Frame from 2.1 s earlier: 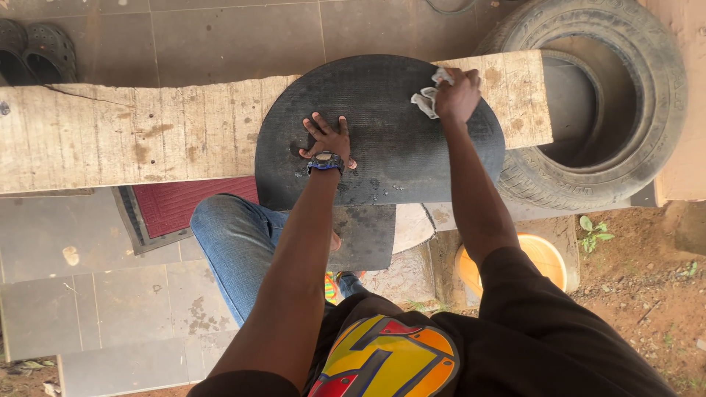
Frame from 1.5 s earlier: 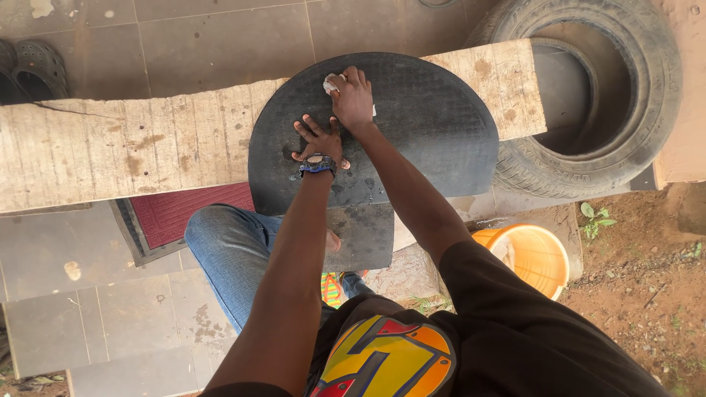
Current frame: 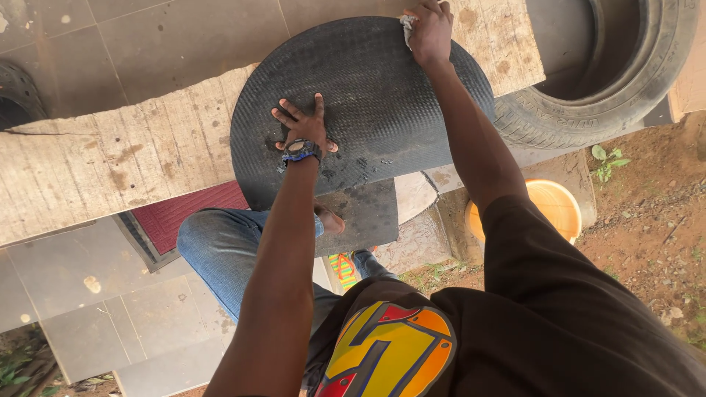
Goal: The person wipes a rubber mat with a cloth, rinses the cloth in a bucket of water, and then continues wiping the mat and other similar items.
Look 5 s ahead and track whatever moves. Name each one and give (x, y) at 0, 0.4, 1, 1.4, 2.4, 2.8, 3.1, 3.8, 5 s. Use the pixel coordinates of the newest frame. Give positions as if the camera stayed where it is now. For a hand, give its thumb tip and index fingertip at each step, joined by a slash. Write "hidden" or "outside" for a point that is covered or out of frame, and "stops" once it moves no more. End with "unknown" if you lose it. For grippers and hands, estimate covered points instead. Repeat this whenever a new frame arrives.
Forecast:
grey-white cloth: (408, 28) (468, 89) (409, 40) (437, 71) (460, 73) (465, 87) (451, 65) (429, 92) (366, 91)
right hand: (419, 22)/(413, 12) (473, 77)/(472, 66) (416, 28)/(418, 19) (444, 64)/(449, 54) (469, 61)/(473, 55) (475, 77)/(478, 71) (462, 55)/(464, 50) (430, 82)/(439, 73) (372, 80)/(376, 68)

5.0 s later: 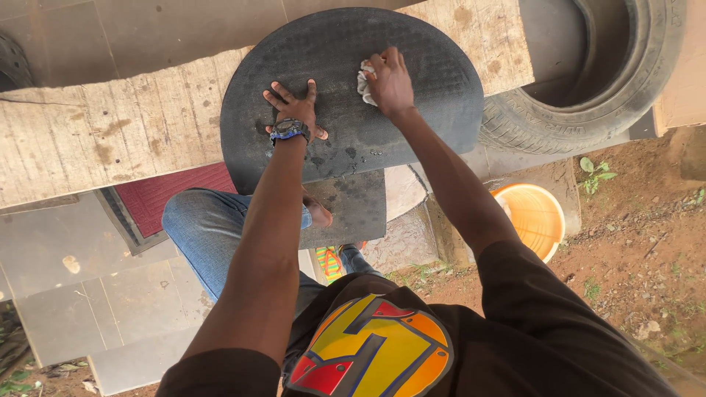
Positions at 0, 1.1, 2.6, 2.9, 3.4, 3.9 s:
grey-white cloth: (366, 83) (378, 70) (375, 49) (269, 68) (419, 59) (325, 57)
right hand: (372, 71)/(377, 60) (384, 57)/(391, 54) (379, 34)/(387, 38) (267, 68)/(269, 53) (422, 43)/(430, 41) (322, 48)/(329, 42)

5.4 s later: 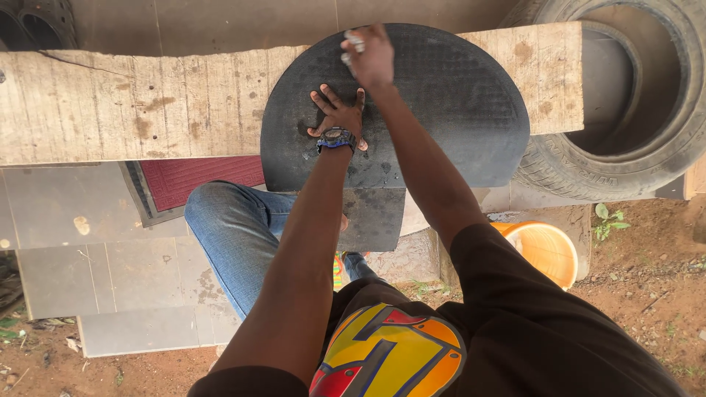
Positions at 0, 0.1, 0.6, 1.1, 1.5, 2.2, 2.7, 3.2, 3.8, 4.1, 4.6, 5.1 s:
grey-white cloth: (352, 47) (327, 56) (470, 81) (492, 114) (405, 50) (432, 71) (430, 64) (312, 73) (478, 90) (454, 69) (325, 69) (452, 91)
right hand: (348, 45)/(355, 37) (327, 55)/(332, 43) (479, 68)/(487, 66) (508, 98)/(511, 101) (404, 39)/(419, 37) (441, 56)/(447, 51) (439, 47)/(445, 44) (309, 68)/(306, 55) (485, 77)/(494, 72) (460, 63)/(468, 61) (323, 74)/(317, 63) (459, 77)/(465, 71)

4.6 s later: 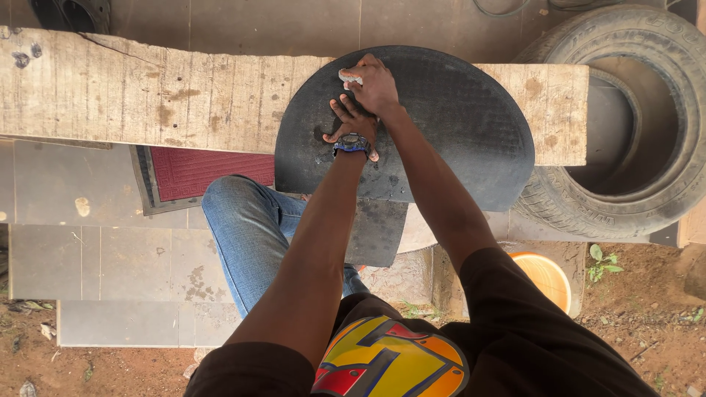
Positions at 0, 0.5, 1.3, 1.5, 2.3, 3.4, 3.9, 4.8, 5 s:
grey-white cloth: (351, 79) (469, 114) (457, 131) (455, 134) (336, 132) (347, 131) (479, 140) (500, 158) (493, 162)
left hand: (375, 162)/(374, 104) (376, 159)/(378, 99) (355, 191)/(362, 138) (346, 193)/(349, 150) (322, 135)/(317, 117) (326, 125)/(314, 109) (331, 132)/(316, 113) (330, 134)/(315, 116) (323, 136)/(310, 116)
right hand: (349, 83)/(344, 72) (477, 102)/(484, 97) (468, 126)/(474, 115) (467, 124)/(473, 115) (345, 129)/(343, 115) (351, 133)/(355, 122) (492, 137)/(497, 133) (497, 163)/(508, 145) (499, 170)/(507, 150)

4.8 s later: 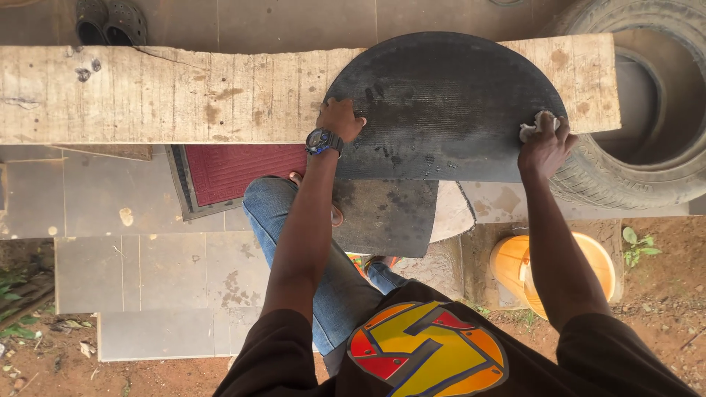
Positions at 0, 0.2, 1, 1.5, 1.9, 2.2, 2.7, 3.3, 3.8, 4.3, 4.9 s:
grey-white cloth: (534, 129) (527, 135) (545, 152) (555, 143) (558, 147) (558, 147) (552, 161) (541, 167) (470, 261) (444, 254) (450, 255)
black semicircular rubber mat: (443, 110) (443, 107) (432, 118) (417, 119) (419, 120) (422, 116) (427, 130) (458, 129) stops
long wooden bench: (289, 98) (289, 98) (289, 98) (251, 102) (251, 98) (255, 97) (262, 112) (291, 98) stops
dark rectangular mat: (378, 215) (378, 215) (378, 215) (378, 215) (378, 215) (378, 215) (378, 215) (378, 215) (378, 215) (387, 229) (387, 234)
left hand: (364, 121)/(347, 107) (357, 124)/(342, 107) (342, 169)/(312, 115) (256, 132)/(200, 135) (214, 126)/(212, 138) (219, 137)/(213, 146) (195, 141)/(193, 148) (223, 173)/(222, 192) (335, 228)/(317, 239) (326, 233)/(297, 238) (320, 229)/(305, 242)
right hand: (531, 135)/(542, 115) (534, 141)/(541, 121) (582, 126)/(608, 121) (570, 101)/(590, 119) (560, 100)/(594, 122) (562, 102)/(594, 121) (563, 124)/(589, 138) (566, 145)/(570, 143) (465, 237)/(465, 240) (450, 232)/(448, 237) (444, 233)/(445, 245)

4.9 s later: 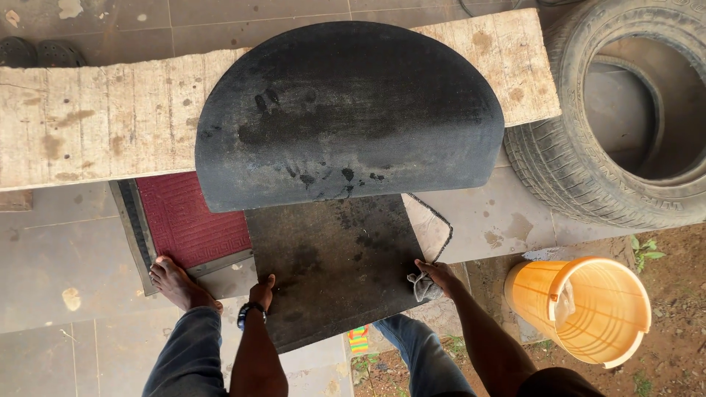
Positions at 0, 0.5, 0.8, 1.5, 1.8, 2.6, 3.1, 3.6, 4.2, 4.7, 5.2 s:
grey-white cloth: (425, 285) (447, 287) (432, 291) (402, 284) (421, 303) (445, 332) (427, 309) (394, 282) (355, 258) (308, 226) (310, 257)
dark rectangular mat: (336, 267) (347, 277) (336, 268) (251, 232) (256, 235) outside stops
cream mat with dark trim: (427, 228) (427, 228) (427, 228) (364, 258) (372, 272) (403, 274) (382, 255) (307, 265) (301, 281) (247, 244) (226, 239)
left hand: (275, 267)/(266, 283) (270, 279)/(265, 284) (258, 272)/(259, 267) (183, 238)/(151, 232) (258, 268)/(222, 268) (341, 327)/(358, 341) (347, 324)/(367, 330) (267, 320)/(283, 302) (199, 306)/(202, 310) (142, 213)/(130, 236) (214, 232)/(218, 235)
right hand: (414, 258)/(419, 272) (427, 262)/(436, 276) (421, 263)/(423, 279) (401, 257)/(401, 267) (422, 276)/(421, 285) (453, 303)/(443, 307) (436, 288)/(423, 291) (396, 263)/(386, 265) (364, 236)/(358, 239) (314, 198)/(312, 201) (312, 231)/(307, 234)

